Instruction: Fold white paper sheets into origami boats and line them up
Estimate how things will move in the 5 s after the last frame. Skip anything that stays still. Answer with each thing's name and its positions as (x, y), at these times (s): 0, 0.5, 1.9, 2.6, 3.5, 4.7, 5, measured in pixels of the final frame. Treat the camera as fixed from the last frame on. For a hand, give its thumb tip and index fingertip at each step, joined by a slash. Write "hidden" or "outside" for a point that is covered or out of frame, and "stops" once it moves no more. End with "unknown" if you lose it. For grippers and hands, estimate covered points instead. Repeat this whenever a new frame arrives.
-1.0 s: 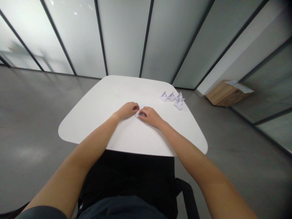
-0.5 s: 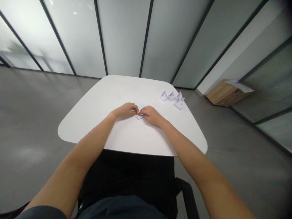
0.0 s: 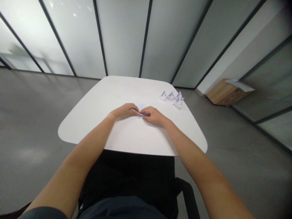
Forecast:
left hand: (138, 114)/(139, 114) (138, 114)/(138, 112) (141, 107)/(143, 105) (136, 110)/(135, 109) (135, 110)/(142, 109) (137, 110)/(137, 108) (136, 109)/(136, 107)
right hand: (143, 118)/(139, 115) (142, 112)/(141, 114) (147, 106)/(146, 102) (141, 113)/(141, 110) (146, 108)/(142, 107) (142, 112)/(140, 110) (142, 111)/(142, 110)

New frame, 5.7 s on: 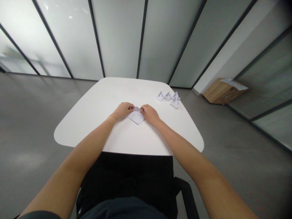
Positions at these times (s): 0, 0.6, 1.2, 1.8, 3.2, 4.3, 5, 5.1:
folded white paper sheet: (137, 116) (137, 114) (137, 114) (137, 114) (137, 114) (138, 109) (139, 105) (139, 106)
left hand: (132, 110)/(134, 110) (128, 112)/(132, 111) (124, 112)/(130, 113) (132, 113)/(133, 111) (133, 117)/(133, 113) (133, 112)/(133, 112) (133, 104)/(134, 105) (134, 104)/(134, 104)
right hand: (142, 111)/(140, 110) (143, 111)/(141, 110) (147, 114)/(143, 115) (142, 113)/(141, 113) (143, 115)/(141, 112) (144, 111)/(142, 112) (145, 105)/(145, 106) (146, 105)/(145, 105)

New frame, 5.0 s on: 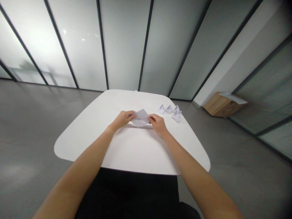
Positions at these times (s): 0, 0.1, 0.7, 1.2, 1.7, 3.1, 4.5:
folded white paper sheet: (141, 118) (141, 119) (139, 123) (138, 123) (138, 124) (139, 128) (143, 120)
left hand: (136, 116)/(136, 118) (136, 116)/(136, 117) (128, 123)/(134, 122) (133, 124)/(133, 123) (129, 124)/(135, 122) (137, 129)/(138, 124) (141, 125)/(144, 118)
right hand: (147, 118)/(147, 119) (148, 118)/(147, 118) (148, 125)/(144, 124) (141, 127)/(141, 118) (142, 127)/(141, 119) (144, 126)/(140, 124) (140, 121)/(141, 118)

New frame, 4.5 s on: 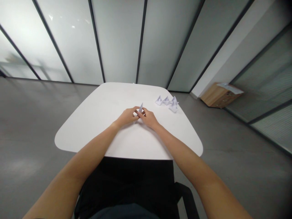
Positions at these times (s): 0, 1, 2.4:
folded white paper sheet: (140, 111) (138, 114) (137, 118)
left hand: (139, 117)/(141, 109) (133, 114)/(137, 111) (133, 116)/(135, 117)
right hand: (138, 112)/(139, 110) (144, 113)/(140, 113) (142, 116)/(138, 116)

